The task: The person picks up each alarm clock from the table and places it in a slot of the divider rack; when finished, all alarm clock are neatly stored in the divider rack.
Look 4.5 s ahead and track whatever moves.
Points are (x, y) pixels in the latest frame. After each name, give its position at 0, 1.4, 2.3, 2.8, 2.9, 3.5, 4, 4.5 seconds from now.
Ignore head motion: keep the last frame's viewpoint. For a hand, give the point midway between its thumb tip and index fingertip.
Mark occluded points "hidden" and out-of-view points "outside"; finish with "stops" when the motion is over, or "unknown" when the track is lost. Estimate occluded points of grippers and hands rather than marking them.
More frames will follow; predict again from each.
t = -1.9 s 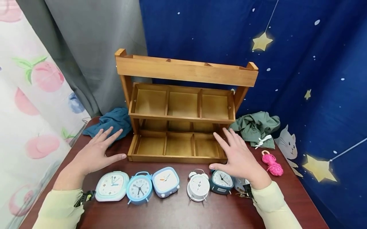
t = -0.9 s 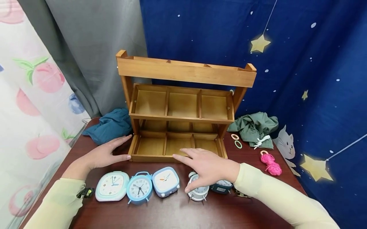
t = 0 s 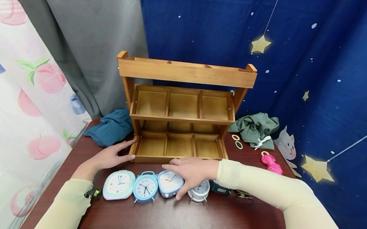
square blue alarm clock: (170, 183) (163, 148) (150, 142) stops
right hand: (165, 183) (159, 148) (147, 143) (147, 143) (147, 143) (148, 144) (152, 149) (146, 173)

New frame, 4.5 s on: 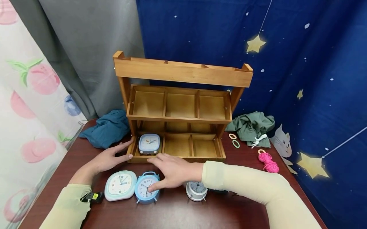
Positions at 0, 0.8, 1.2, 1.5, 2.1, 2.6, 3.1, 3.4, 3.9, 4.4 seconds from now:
round blue twin-bell alarm clock: (147, 188) (146, 188) (151, 186) (157, 175) (172, 144) (177, 140) (176, 144) stops
right hand: (144, 174) (141, 192) (147, 188) (152, 175) (168, 144) (172, 140) (172, 145) (171, 143) (159, 152) (134, 184)

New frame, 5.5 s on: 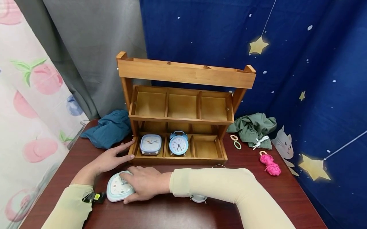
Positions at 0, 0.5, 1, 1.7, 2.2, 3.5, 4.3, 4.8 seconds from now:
square pale mint alarm clock: (120, 186) (126, 189) (132, 189) (169, 156) (198, 141) (204, 147) stops
right hand: (117, 190) (122, 192) (128, 190) (164, 158) (194, 143) (201, 148) (199, 160) (196, 185)

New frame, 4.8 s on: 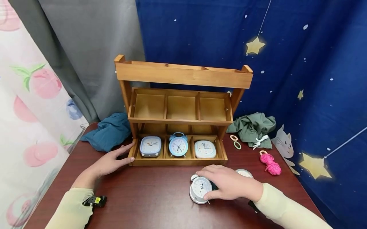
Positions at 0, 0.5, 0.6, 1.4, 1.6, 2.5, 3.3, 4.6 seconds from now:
white twin-bell alarm clock: (200, 189) (199, 190) (199, 190) (179, 147) (167, 127) (149, 101) (147, 103) (148, 105)
right hand: (197, 186) (193, 189) (192, 189) (172, 148) (161, 128) (141, 103) (139, 105) (201, 147)

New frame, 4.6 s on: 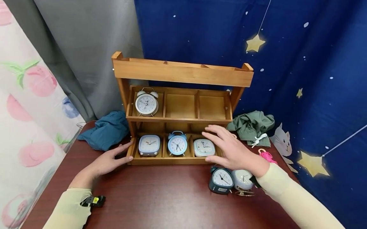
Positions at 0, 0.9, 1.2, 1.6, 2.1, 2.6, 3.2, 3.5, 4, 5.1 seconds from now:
dark green triangular alarm clock: (221, 180) (220, 179) (221, 179) (220, 181) (211, 160) (194, 119) (183, 102) (182, 102) (180, 103) (181, 106)
right hand: (200, 146) (213, 176) (214, 179) (212, 182) (203, 162) (186, 120) (176, 102) (175, 101) (173, 104) (184, 105)

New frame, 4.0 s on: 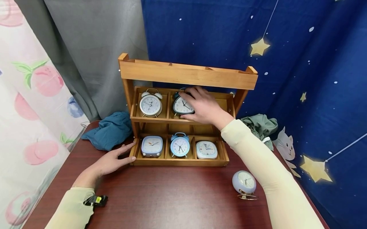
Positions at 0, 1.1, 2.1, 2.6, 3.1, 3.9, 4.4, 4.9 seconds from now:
round lavender alarm clock with gold stand: (244, 183) (244, 183) (244, 183) (244, 183) (245, 182) (243, 175) (235, 142) (225, 112)
right hand: (177, 105) (188, 107) (232, 155) (234, 173) (236, 180) (233, 175) (226, 143) (215, 113)

